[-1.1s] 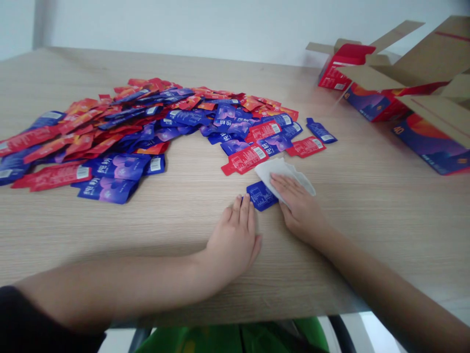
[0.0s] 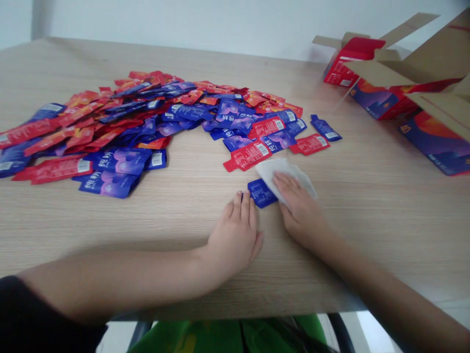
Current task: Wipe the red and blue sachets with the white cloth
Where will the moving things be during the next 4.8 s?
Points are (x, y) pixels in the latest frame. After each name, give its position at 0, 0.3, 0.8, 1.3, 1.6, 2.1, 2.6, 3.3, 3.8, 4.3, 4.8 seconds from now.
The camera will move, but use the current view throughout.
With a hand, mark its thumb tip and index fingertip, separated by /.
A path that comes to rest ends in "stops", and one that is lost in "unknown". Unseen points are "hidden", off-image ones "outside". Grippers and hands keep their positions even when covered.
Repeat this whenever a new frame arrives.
white cloth: (283, 176) (264, 186) (264, 186) (265, 185) (282, 172) (269, 187) (264, 188) (295, 176) (300, 177) (298, 178) (292, 179)
blue sachet with small white print: (268, 189) (285, 181) (285, 179) (284, 177) (267, 190) (293, 186) (289, 186) (272, 192) stops
right hand: (282, 204)/(270, 181) (271, 216)/(254, 193) (272, 217)/(253, 194) (273, 211)/(253, 191) (283, 198)/(266, 178) (271, 214)/(257, 194) (265, 217)/(252, 195) (286, 203)/(277, 179) (286, 201)/(280, 178) (286, 203)/(280, 177) (281, 206)/(274, 181)

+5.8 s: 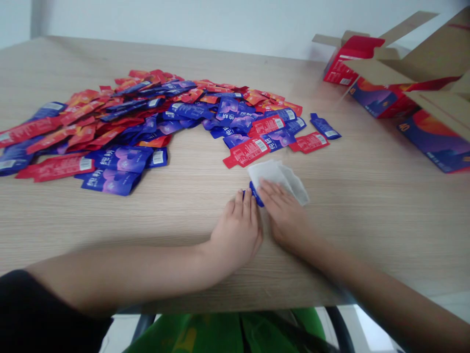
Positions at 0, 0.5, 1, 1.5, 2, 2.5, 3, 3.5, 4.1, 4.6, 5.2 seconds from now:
white cloth: (276, 181) (267, 185) (269, 182) (273, 181) (284, 175) (298, 172) (301, 171) (302, 171) (297, 172) (302, 171) (298, 171)
blue sachet with small white print: (256, 194) (289, 180) (289, 176) (256, 195) (267, 189) (271, 187) (272, 187) (272, 186) (270, 187) (272, 186) (273, 183)
right hand: (274, 209)/(259, 188) (273, 212)/(254, 190) (275, 210)/(259, 185) (278, 207)/(262, 185) (282, 201)/(270, 179) (287, 196)/(278, 174) (287, 195)/(279, 172) (290, 192)/(282, 167) (287, 193)/(280, 172) (290, 190)/(285, 169) (289, 192)/(282, 173)

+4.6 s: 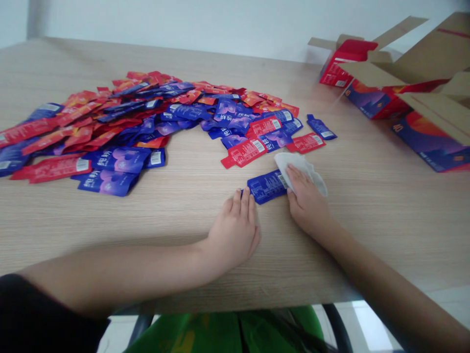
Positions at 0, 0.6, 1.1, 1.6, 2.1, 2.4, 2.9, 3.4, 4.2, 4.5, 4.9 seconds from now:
white cloth: (299, 171) (295, 171) (288, 138) (292, 136) (292, 136) (292, 136) (292, 135) (294, 135) (268, 175) (251, 188) (258, 184)
blue sachet with small white print: (269, 185) (269, 183) (268, 143) (277, 144) stops
blue sachet with purple artwork: hidden hidden hidden hidden hidden hidden (245, 159) (273, 202) (255, 199) (278, 184) (241, 204)
left hand: (257, 226)/(253, 198) (261, 226)/(260, 195) (264, 171)/(263, 153) (134, 101)/(110, 80) (131, 121)/(120, 114) (124, 115)/(115, 118) (242, 183)/(240, 185) (267, 200)/(277, 190) (253, 237)/(244, 210) (247, 233)/(243, 209) (247, 234)/(239, 208)
right hand: (288, 190)/(282, 169) (287, 192)/(279, 173) (276, 154)/(275, 138) (279, 152)/(278, 135) (280, 152)/(279, 135) (279, 152)/(279, 135) (281, 151)/(279, 135) (282, 151)/(280, 135) (263, 197)/(253, 179) (250, 215)/(239, 197) (255, 212)/(243, 194)

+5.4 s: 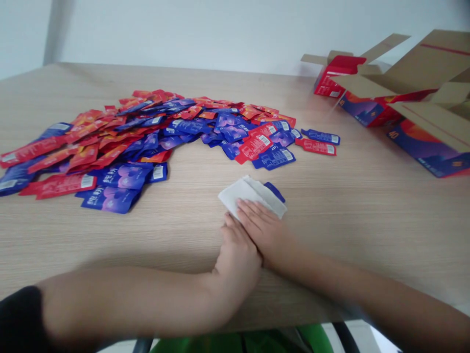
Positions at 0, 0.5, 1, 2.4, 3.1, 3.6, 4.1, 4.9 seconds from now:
white cloth: (250, 197) (248, 197) (253, 195) (283, 182) (260, 194) (264, 191) (271, 189) (273, 190)
blue sachet with purple artwork: (273, 191) (271, 191) (274, 189) (258, 200) (245, 213) (250, 213) (253, 205) (254, 205)
left hand: (248, 246)/(242, 221) (248, 247)/(241, 221) (253, 246)/(242, 218) (255, 242)/(241, 211) (253, 244)/(244, 212) stops
right hand: (252, 229)/(238, 209) (248, 229)/(235, 210) (251, 228)/(237, 208) (276, 202)/(267, 183) (260, 224)/(246, 202) (263, 223)/(248, 201) (271, 221)/(254, 197) (272, 219)/(257, 197)

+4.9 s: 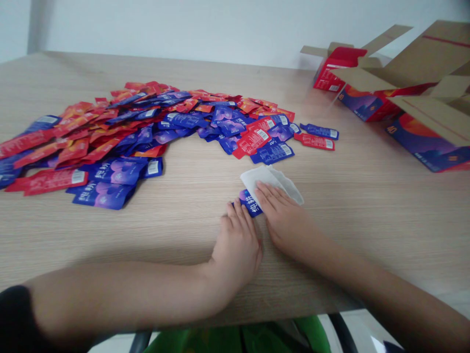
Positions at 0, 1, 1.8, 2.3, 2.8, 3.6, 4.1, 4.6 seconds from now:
white cloth: (270, 185) (285, 183) (282, 178) (269, 183) (255, 193) (259, 188) stops
blue sachet with purple artwork: (252, 201) (257, 199) (257, 197) (250, 200) (276, 184) (242, 206) (271, 178) (248, 203)
left hand: (253, 240)/(245, 208) (253, 235)/(241, 207) (248, 235)/(242, 208) (244, 234)/(241, 210) stops
right hand: (269, 215)/(254, 192) (277, 208)/(268, 185) (277, 203)/(264, 181) (267, 211)/(253, 189) (256, 225)/(241, 203) (261, 218)/(244, 195) (257, 223)/(238, 203) (265, 212)/(253, 188)

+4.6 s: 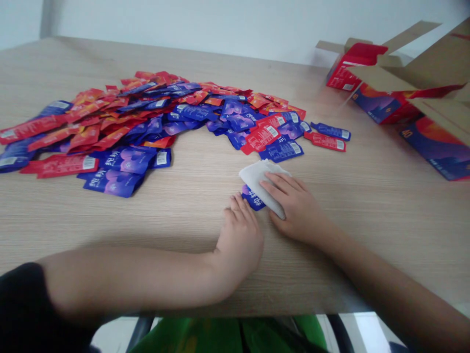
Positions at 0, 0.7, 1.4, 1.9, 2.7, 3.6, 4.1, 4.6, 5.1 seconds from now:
white cloth: (264, 183) (260, 187) (263, 196) (281, 188) (348, 159) (326, 163) (310, 187) (324, 189) (317, 183)
blue sachet with purple artwork: (254, 199) (250, 202) (242, 197) (258, 195) (265, 191) stops
right hand: (271, 209)/(260, 184) (261, 217)/(257, 192) (267, 202)/(277, 204) (288, 189)/(275, 171) (364, 161)/(360, 163) (344, 162)/(335, 168) (336, 202)/(319, 200) (346, 190)/(336, 193) (317, 169)/(312, 174)

